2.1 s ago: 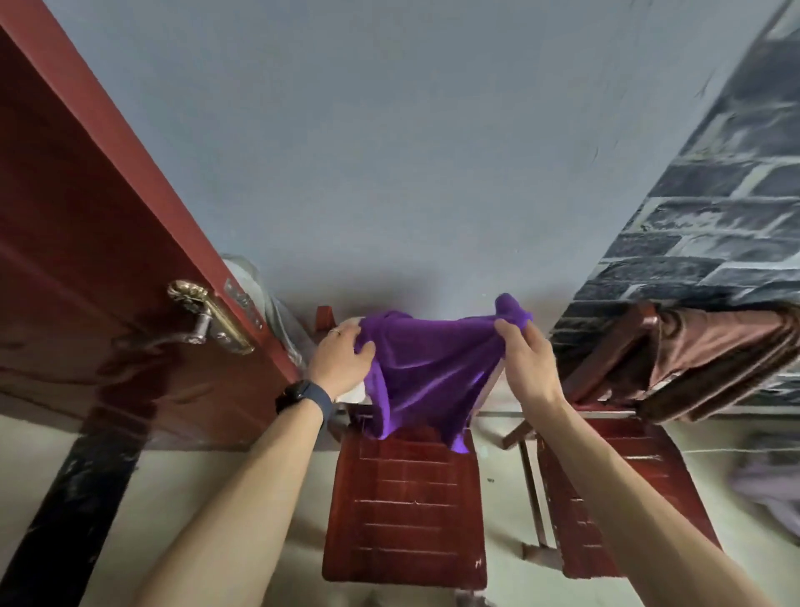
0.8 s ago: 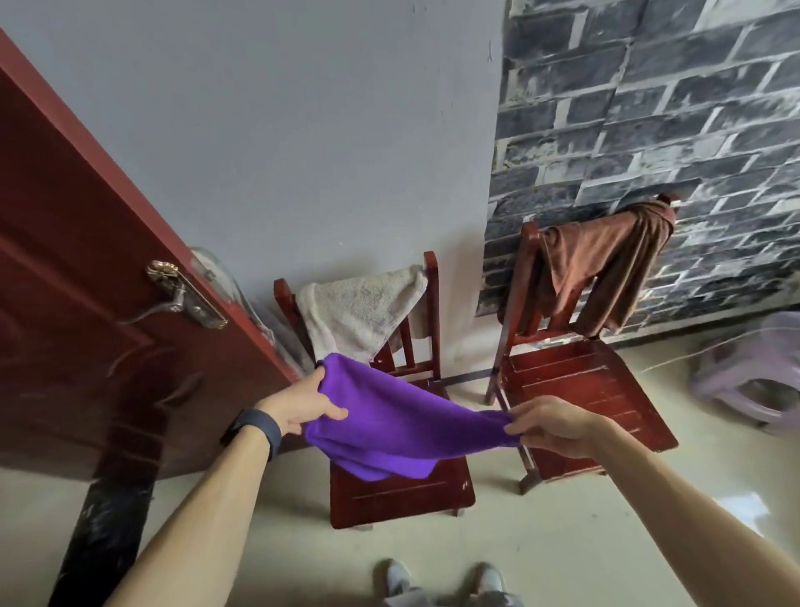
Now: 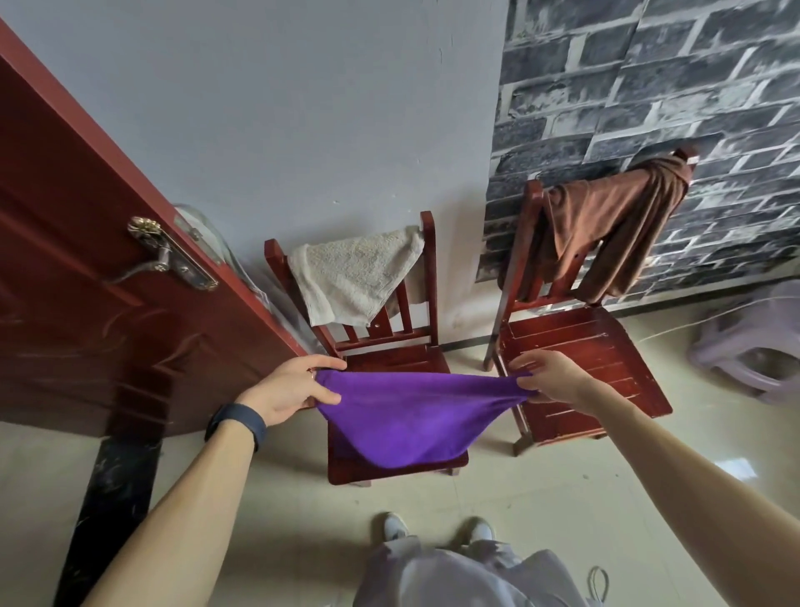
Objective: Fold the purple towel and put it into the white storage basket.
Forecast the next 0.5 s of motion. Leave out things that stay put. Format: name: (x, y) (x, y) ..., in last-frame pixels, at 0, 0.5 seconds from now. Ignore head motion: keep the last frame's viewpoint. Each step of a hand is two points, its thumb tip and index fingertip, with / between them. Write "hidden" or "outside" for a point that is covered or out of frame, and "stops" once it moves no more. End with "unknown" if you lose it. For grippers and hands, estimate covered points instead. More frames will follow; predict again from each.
purple towel: (415, 413) (396, 380)
left hand: (338, 403)/(347, 372) (307, 371)/(309, 361)
right hand: (520, 383)/(508, 372) (501, 374)/(490, 354)

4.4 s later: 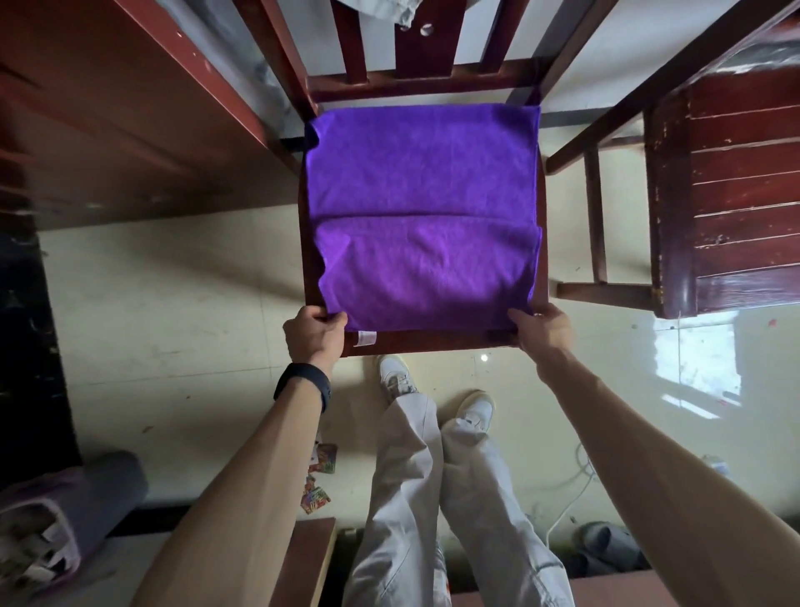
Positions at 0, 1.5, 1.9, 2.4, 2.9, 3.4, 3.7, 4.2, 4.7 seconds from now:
purple towel: (425, 221) outside hidden (672, 565) (497, 79) (432, 261) (429, 285) (425, 266) (427, 263)
left hand: (344, 309)/(331, 312) outside/(230, 570) unknown
right hand: (510, 311)/(519, 310) outside unknown

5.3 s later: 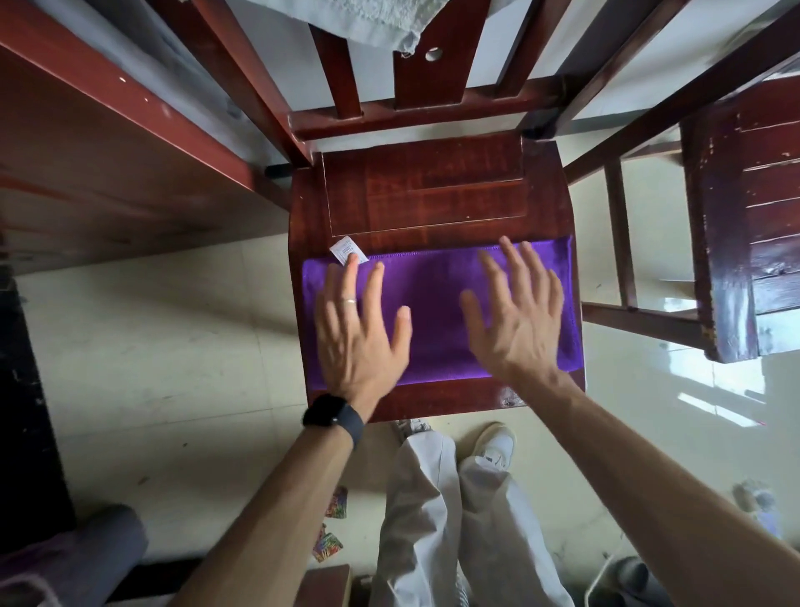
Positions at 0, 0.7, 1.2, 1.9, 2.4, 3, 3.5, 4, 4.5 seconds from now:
purple towel: (440, 313) (473, 298) (462, 289) (492, 402) (484, 331) (479, 316) (476, 313) (470, 307) (475, 311)
left hand: (400, 308)/(373, 270) (464, 247)/(481, 197) (437, 414)/(438, 436) (418, 523)/(442, 494) (431, 276)/(429, 297) (414, 241)/(405, 265) (413, 261)/(394, 244) (450, 313)/(446, 260) (426, 304)/(401, 302)
right hand: (468, 291)/(487, 254) (512, 372)/(542, 345) (526, 387)/(533, 382) (585, 509)/(562, 498) (554, 296)/(549, 314) (543, 254)/(539, 269) (541, 263)/(569, 259) (482, 306)/(506, 257) (513, 301)/(541, 301)

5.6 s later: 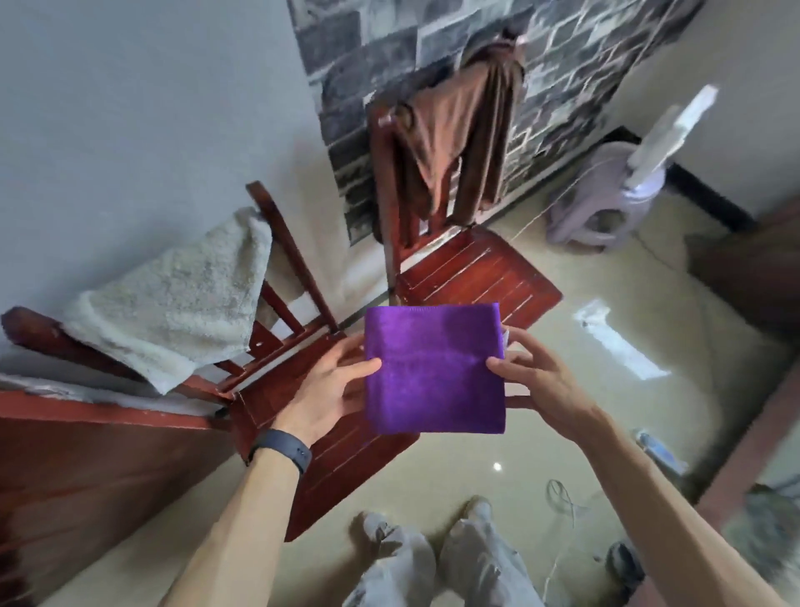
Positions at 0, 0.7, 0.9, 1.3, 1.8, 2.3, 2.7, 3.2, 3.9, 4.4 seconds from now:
purple towel: (435, 368) outside outside outside outside outside outside outside outside outside
left hand: (381, 367)/(379, 340) outside outside outside outside outside outside outside outside outside
right hand: (488, 364)/(486, 338) outside outside outside outside outside outside outside outside outside

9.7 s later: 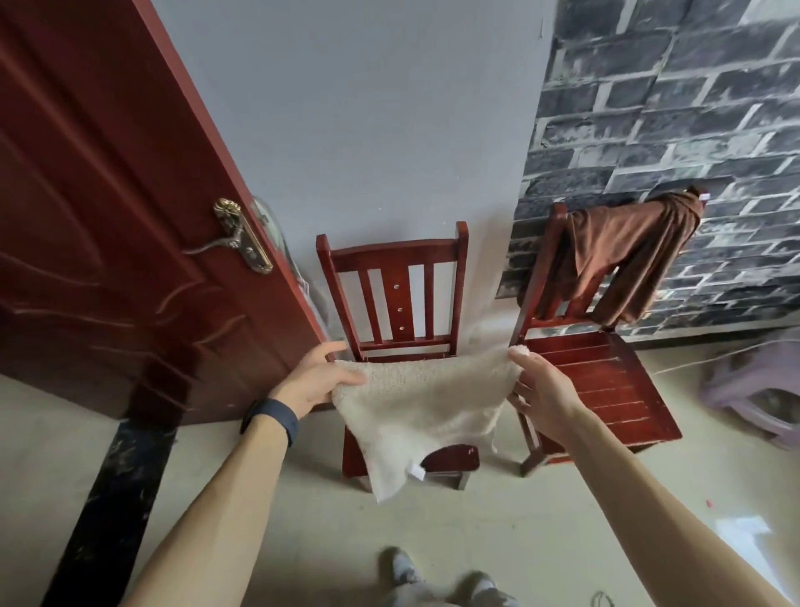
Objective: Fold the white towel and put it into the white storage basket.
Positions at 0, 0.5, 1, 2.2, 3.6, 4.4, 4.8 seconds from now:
white towel: (422, 411) (408, 335) (415, 346) (407, 418) (410, 406) stops
left hand: (369, 379)/(355, 345) (337, 313)/(325, 279) (330, 312)/(326, 303) (355, 372)/(350, 388) (359, 450)/(359, 451) (363, 446)/(358, 449) (364, 441)/(362, 443)
right hand: (508, 353)/(503, 358) (505, 287)/(518, 274) (512, 296)/(507, 288) (462, 365)/(462, 370) (449, 450)/(460, 451) (457, 443)/(460, 450) (452, 436)/(455, 442)

